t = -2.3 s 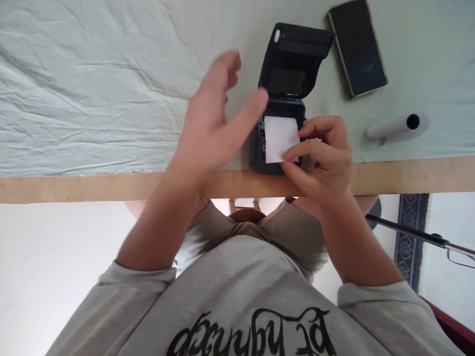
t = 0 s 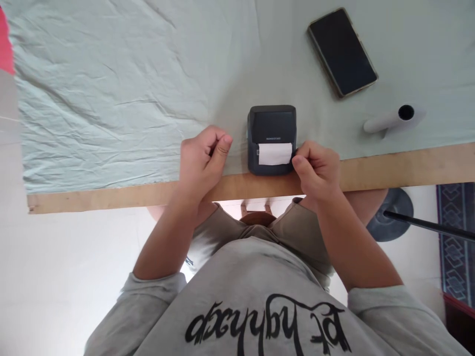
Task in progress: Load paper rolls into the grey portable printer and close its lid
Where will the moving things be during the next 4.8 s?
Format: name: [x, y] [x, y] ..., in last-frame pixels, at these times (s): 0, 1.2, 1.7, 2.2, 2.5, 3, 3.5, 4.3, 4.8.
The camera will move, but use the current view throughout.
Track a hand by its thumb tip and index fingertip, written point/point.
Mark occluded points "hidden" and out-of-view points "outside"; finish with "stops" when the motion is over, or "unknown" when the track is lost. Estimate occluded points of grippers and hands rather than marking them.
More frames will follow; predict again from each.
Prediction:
left hand: [234, 134]/[224, 155] [232, 130]/[221, 162] [274, 179]/[250, 134] [212, 147]/[207, 131] [210, 144]/[212, 126] [246, 156]/[243, 155] [274, 182]/[249, 130] [269, 165]/[246, 129] [267, 162]/[246, 131]
right hand: [293, 157]/[302, 173] [293, 154]/[299, 173] [295, 148]/[299, 133] [297, 147]/[302, 135] [297, 145]/[303, 136] [298, 146]/[302, 136] [290, 153]/[299, 122] [290, 145]/[300, 120] [304, 102]/[313, 93]

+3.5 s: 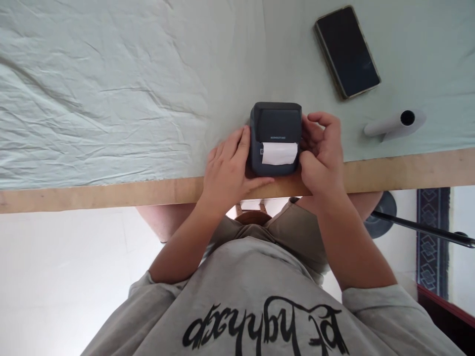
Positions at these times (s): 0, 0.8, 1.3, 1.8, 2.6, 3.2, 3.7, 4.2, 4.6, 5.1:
grey portable printer: [275, 137] [275, 137] [274, 133] [273, 134] [276, 133] [278, 128] [276, 125] [278, 127] stops
white paper roll with small core: [279, 153] [279, 153] [279, 153] [275, 136] [366, 122] [339, 130] stops
left hand: [274, 182]/[251, 128] [273, 165]/[248, 126] [269, 162]/[248, 128] [271, 163]/[251, 129] [255, 158]/[253, 129] [257, 152]/[256, 127] [254, 150]/[252, 128] [258, 150]/[255, 128] stops
right hand: [293, 153]/[305, 121] [294, 146]/[305, 120] [313, 101]/[324, 91] [284, 132]/[272, 122] [337, 125]/[352, 126] [380, 135]/[424, 98] [366, 138]/[410, 99] [365, 129]/[388, 116] [386, 133]/[412, 112] [397, 137]/[385, 124]

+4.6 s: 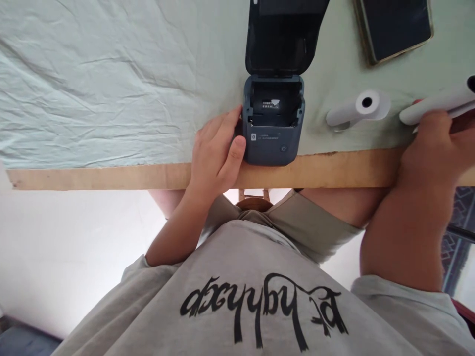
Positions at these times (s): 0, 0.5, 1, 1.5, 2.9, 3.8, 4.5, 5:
grey portable printer: [273, 109] [273, 109] [273, 108] [271, 109] [271, 110] [267, 115] [267, 117] [272, 117]
thin paper roll with wide black core: [439, 104] [423, 112] [422, 111] [419, 110] [435, 64] [257, 83] [260, 104] [267, 126]
left hand: [246, 139]/[250, 108] [246, 139]/[248, 108] [247, 138]/[249, 108] [251, 140]/[248, 109] [259, 154]/[245, 111] [259, 153]/[244, 111] [257, 153]/[243, 113] [239, 48]/[227, 22]
right hand: [419, 115]/[467, 84] [435, 120]/[422, 103] [432, 121]/[418, 101] [432, 122]/[421, 104] [422, 72]/[456, 71] [267, 91]/[284, 95] [274, 114]/[278, 119] [274, 148]/[276, 156]

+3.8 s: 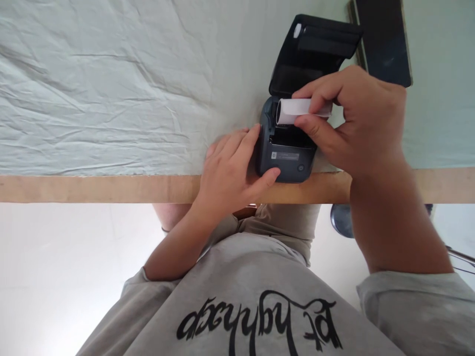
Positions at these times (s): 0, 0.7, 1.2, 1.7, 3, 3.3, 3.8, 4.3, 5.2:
grey portable printer: [288, 134] [287, 136] [295, 138] [295, 138] [288, 157] [291, 156] [293, 139] [291, 137] [289, 138]
thin paper roll with wide black core: [303, 111] [295, 126] [297, 145] [294, 159] [296, 156] stops
left hand: [279, 170]/[264, 128] [278, 170]/[262, 130] [278, 74]/[261, 47] [322, 3]/[323, 68] [346, 98]/[323, 103] [363, 75]/[353, 68] [272, 152]/[279, 129] [281, 180]/[279, 121] [281, 181]/[266, 124]
right hand: [298, 115]/[314, 121] [296, 135]/[303, 141] [296, 167]/[296, 174] [294, 172]/[292, 177] [303, 176]/[314, 192] [298, 180]/[311, 180] [306, 172]/[310, 176] [298, 175]/[312, 186] [300, 175]/[313, 171]

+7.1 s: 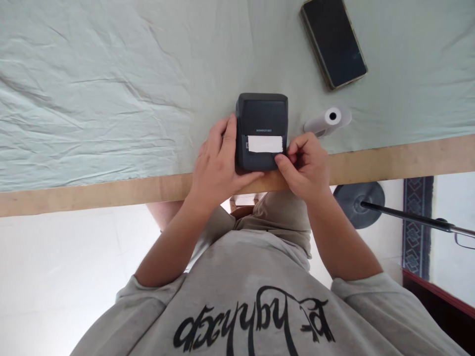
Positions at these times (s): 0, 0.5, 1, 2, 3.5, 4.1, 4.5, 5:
white paper roll with small core: [326, 122] [326, 122] [326, 122] [326, 122] [326, 122] [326, 122] [326, 122] [332, 114]
thin paper roll with wide black core: [265, 144] [265, 144] [265, 144] [265, 144] [368, 78] [441, 99] [399, 103] [398, 105]
left hand: [265, 173]/[241, 119] [262, 171]/[240, 121] [265, 168]/[240, 125] [259, 163]/[237, 125] [250, 167]/[240, 127] [256, 164]/[242, 124] stops
right hand: [276, 159]/[290, 160] [276, 159]/[288, 155] [257, 173]/[285, 118] [293, 136]/[300, 113] [384, 77]/[373, 56] [436, 106]/[429, 99] [386, 125]/[419, 90] [354, 117]/[340, 102]

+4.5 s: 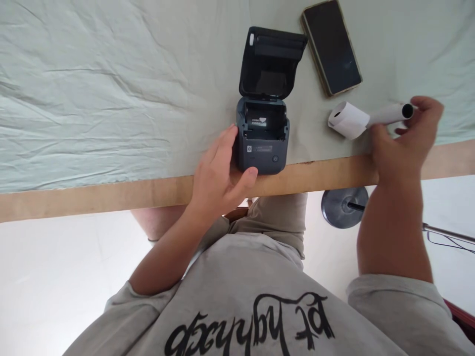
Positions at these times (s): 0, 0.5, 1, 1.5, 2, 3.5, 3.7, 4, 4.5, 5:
white paper roll with small core: [348, 120] [340, 120] [338, 125] [324, 149] [325, 144] [325, 139] [327, 134] [318, 134] [343, 139] [325, 134]
right hand: [378, 133]/[408, 102] [350, 125]/[338, 109] [338, 137]/[338, 122] [320, 156]/[323, 135] [325, 153]/[324, 127] [318, 155]/[333, 124] [315, 141]/[346, 102] [309, 147]/[315, 119] [319, 137]/[329, 133] [322, 139]/[322, 119]

